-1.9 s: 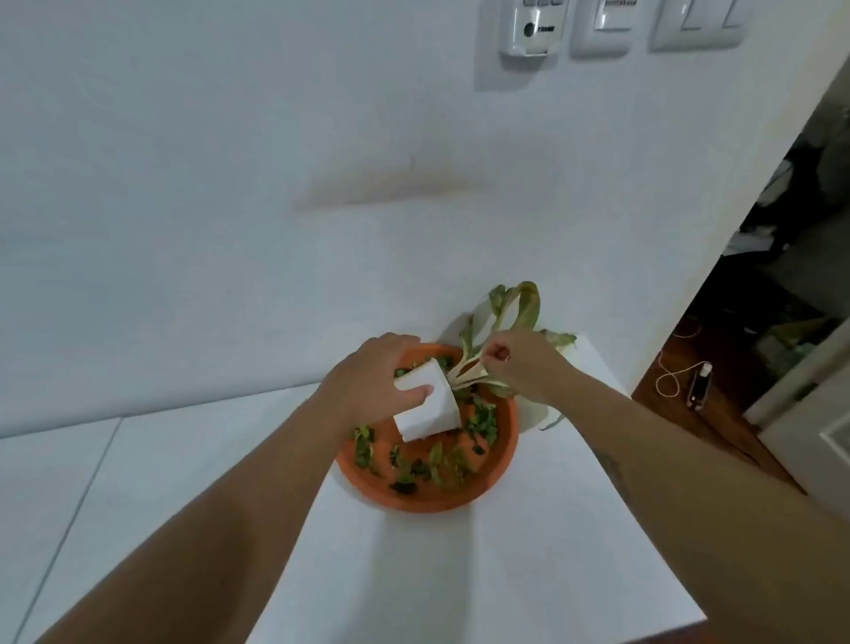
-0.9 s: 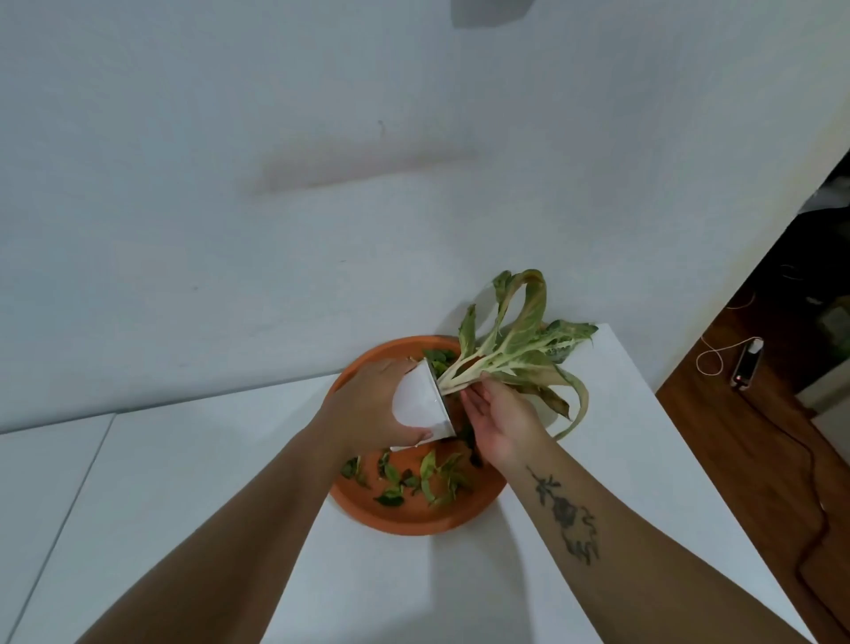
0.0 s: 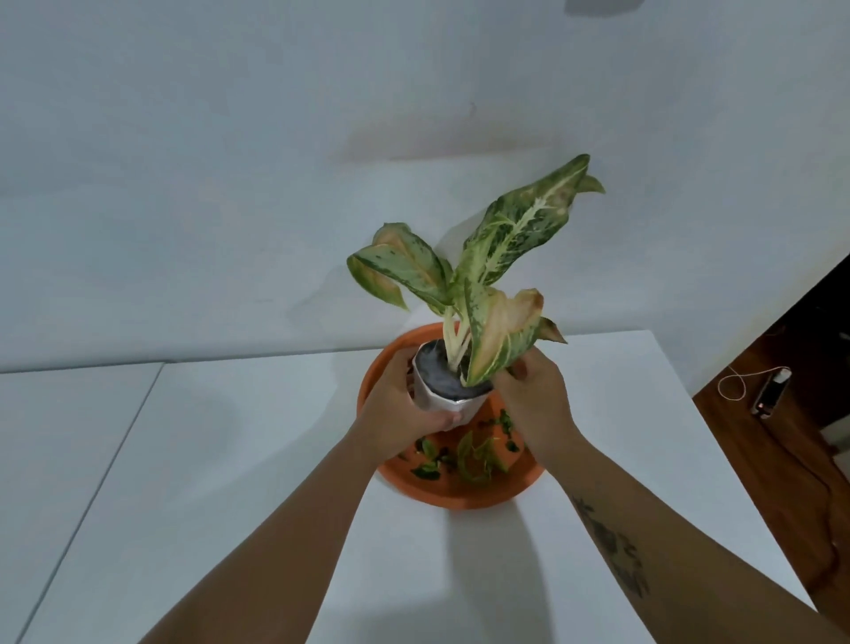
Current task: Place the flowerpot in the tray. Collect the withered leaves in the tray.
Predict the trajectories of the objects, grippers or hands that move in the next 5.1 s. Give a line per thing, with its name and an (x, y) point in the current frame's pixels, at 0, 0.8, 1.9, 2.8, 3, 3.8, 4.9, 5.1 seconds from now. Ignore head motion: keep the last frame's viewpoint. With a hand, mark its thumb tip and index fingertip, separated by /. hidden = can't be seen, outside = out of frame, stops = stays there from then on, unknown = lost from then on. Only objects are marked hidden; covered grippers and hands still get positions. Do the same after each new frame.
small bunch of withered leaves: (462, 458) (462, 458) (458, 462) (441, 468) (448, 472) (461, 463) (468, 446) (470, 426)
left hand: (457, 418)/(437, 350) (459, 414)/(422, 367) (446, 466)/(440, 458) (411, 453)/(419, 446) (433, 467)/(431, 445) (456, 482)/(447, 426) (434, 451)/(443, 448) (439, 433)/(443, 422)
right hand: (490, 364)/(495, 370) (487, 365)/(479, 364) (483, 462)/(480, 467) (458, 475)/(438, 448) (472, 479)/(456, 462) (472, 481)/(470, 431) (486, 448)/(478, 444) (491, 430)/(489, 431)

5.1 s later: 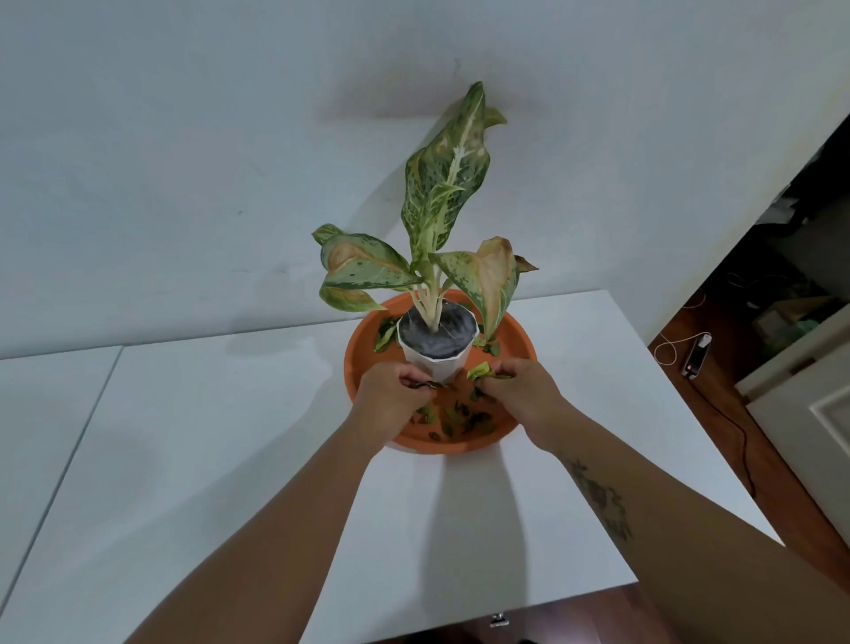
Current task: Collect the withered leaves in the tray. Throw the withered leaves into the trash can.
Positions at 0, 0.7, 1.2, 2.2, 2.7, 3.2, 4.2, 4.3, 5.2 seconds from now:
small bunch of withered leaves: (458, 378) (483, 362) (483, 364) (697, 348) (698, 408) (637, 462) (623, 472) (622, 472) (614, 478)
left hand: (429, 388)/(431, 378) (469, 375)/(459, 369) (472, 381)/(464, 374) (722, 343)/(720, 338) (717, 406)/(708, 403) (645, 454)/(638, 454) (631, 462)/(631, 459) (639, 463)/(635, 460) (704, 365)/(713, 365)
right hand: (478, 381)/(477, 382) (517, 362)/(513, 357) (520, 362)/(520, 359) (743, 341)/(745, 338) (733, 397)/(731, 391) (662, 453)/(654, 450) (649, 456)/(644, 450) (649, 457)/(642, 450) (720, 359)/(721, 356)

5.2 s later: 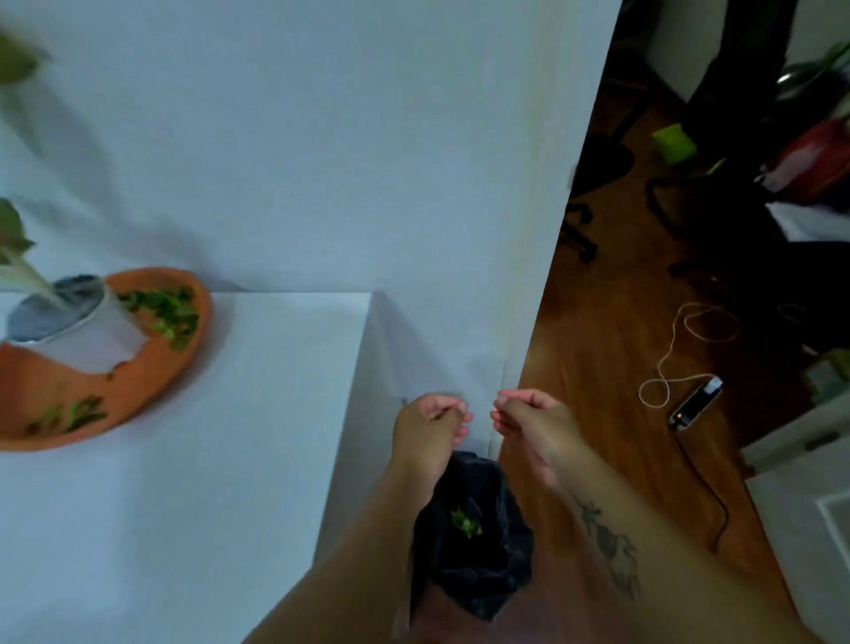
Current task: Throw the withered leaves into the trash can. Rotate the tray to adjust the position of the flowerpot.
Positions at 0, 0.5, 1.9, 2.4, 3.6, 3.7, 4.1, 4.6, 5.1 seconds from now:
round orange tray: (86, 363) (86, 363) (102, 361) (106, 361) (106, 374) (108, 372) (96, 374) (100, 372) (93, 370)
large bunch of withered green leaves: (167, 313) (167, 313) (167, 313) (167, 313) (167, 313) (167, 313) (167, 313) (147, 349) (97, 415)
left hand: (459, 408)/(464, 409) (226, 356)/(232, 359) outside outside/(1, 349) outside outside outside outside (10, 392)/outside
right hand: (496, 403)/(497, 399) (319, 331)/(318, 326) outside/(10, 378) outside (1, 472)/(39, 409) (38, 475)/(60, 408) outside (34, 461)/(49, 412) (130, 363)/(143, 317)

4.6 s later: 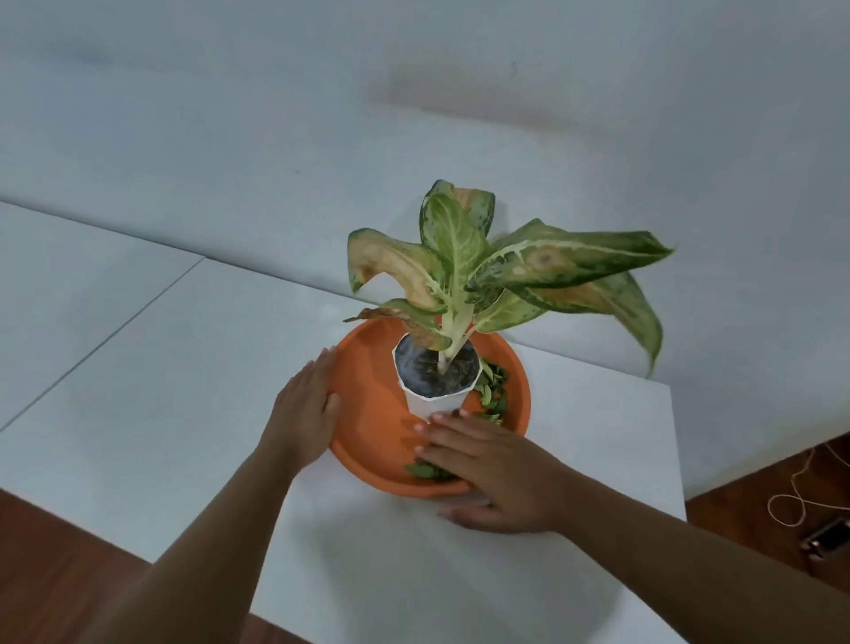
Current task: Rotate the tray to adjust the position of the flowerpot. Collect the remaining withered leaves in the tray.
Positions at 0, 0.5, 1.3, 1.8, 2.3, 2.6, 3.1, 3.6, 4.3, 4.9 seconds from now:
leafy plant in white pot: (437, 376) (437, 376) (423, 358) stops
large bunch of withered green leaves: (491, 401) (447, 455) (447, 455) (424, 457) (441, 444) (439, 442) (436, 408) (437, 399) (431, 409) (443, 404)
left hand: (331, 387)/(328, 350) (404, 422)/(366, 350) (428, 384)/(386, 341) (381, 420)/(366, 394) (419, 449)/(403, 403) (433, 467)/(433, 420) (406, 419)/(408, 410) (408, 405)/(410, 398) (407, 413)/(400, 407) (413, 412)/(410, 406)
right hand: (440, 502)/(421, 446) (463, 406)/(463, 358) (452, 393)/(461, 354) (434, 431)/(443, 396) (456, 462)/(444, 415) (457, 459)/(439, 426) (465, 417)/(453, 411) (462, 415)/(458, 402) (459, 420)/(452, 426) (464, 412)/(464, 406)

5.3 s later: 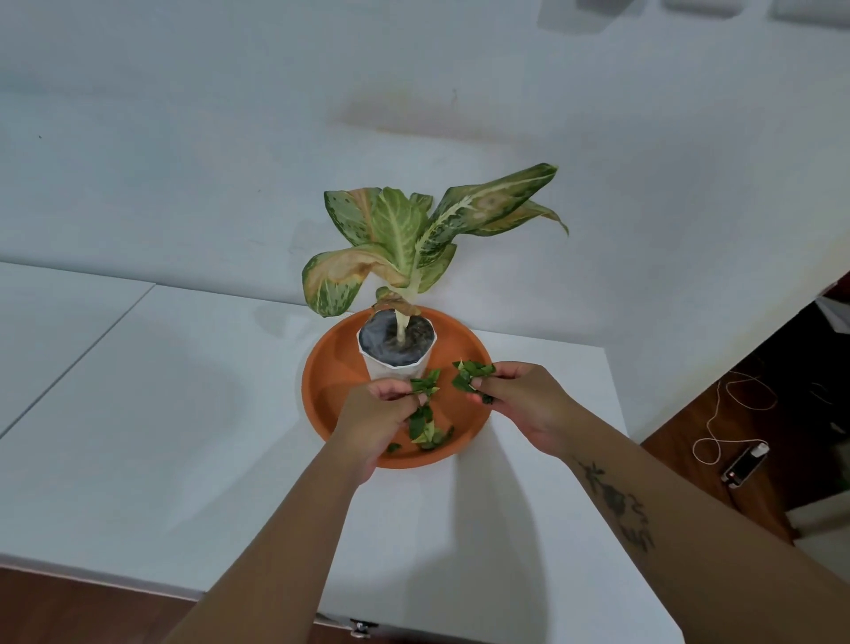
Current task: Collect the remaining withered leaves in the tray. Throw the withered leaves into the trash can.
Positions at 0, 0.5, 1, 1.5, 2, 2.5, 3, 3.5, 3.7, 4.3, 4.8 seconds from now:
large bunch of withered green leaves: (448, 382) (560, 394) (646, 437) (617, 504) (578, 551) (568, 556) stops
left hand: (426, 396)/(424, 391) (604, 413)/(605, 410) (714, 451)/(698, 448) (656, 506)/(642, 501) (608, 542)/(603, 536) (601, 521)/(608, 521) (688, 488)/(688, 491) (647, 524)/(650, 529) (633, 530)/(629, 534) (621, 528)/(629, 533) (672, 457)/(684, 460)
right hand: (475, 385)/(469, 383) (642, 400)/(626, 396) (762, 447)/(757, 442) (704, 503)/(698, 499) (627, 549)/(623, 542) (639, 524)/(637, 519) (724, 476)/(719, 472) (705, 525)/(704, 523) (684, 545)/(677, 543) (680, 546)/(675, 542) (721, 463)/(713, 458)

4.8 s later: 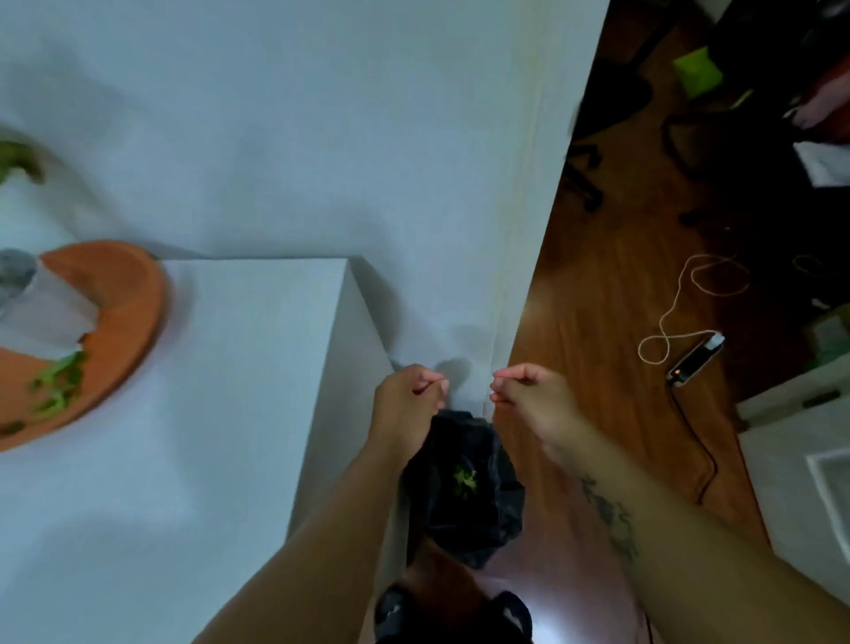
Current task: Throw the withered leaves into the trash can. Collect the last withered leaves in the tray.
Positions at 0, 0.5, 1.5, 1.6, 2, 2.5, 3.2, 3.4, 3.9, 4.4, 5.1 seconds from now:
small clump of green leaf scraps: (57, 382) (57, 382) (60, 412) (64, 404) (61, 410) (86, 396) (86, 396) (86, 396) (86, 396) (77, 392) (68, 382)
left hand: (441, 387)/(447, 390) (166, 343)/(176, 348) outside outside outside outside outside outside outside (35, 404)/(55, 383) (29, 414)/(54, 370)
right hand: (499, 387)/(494, 382) (241, 313)/(234, 306) outside/(21, 407) outside/(1, 386) (8, 402)/(21, 397) (117, 321)/(112, 296) (118, 350)/(97, 340) (88, 353)/(78, 343) (50, 382)/(44, 362) (72, 389)/(70, 383) (52, 402)/(63, 376)

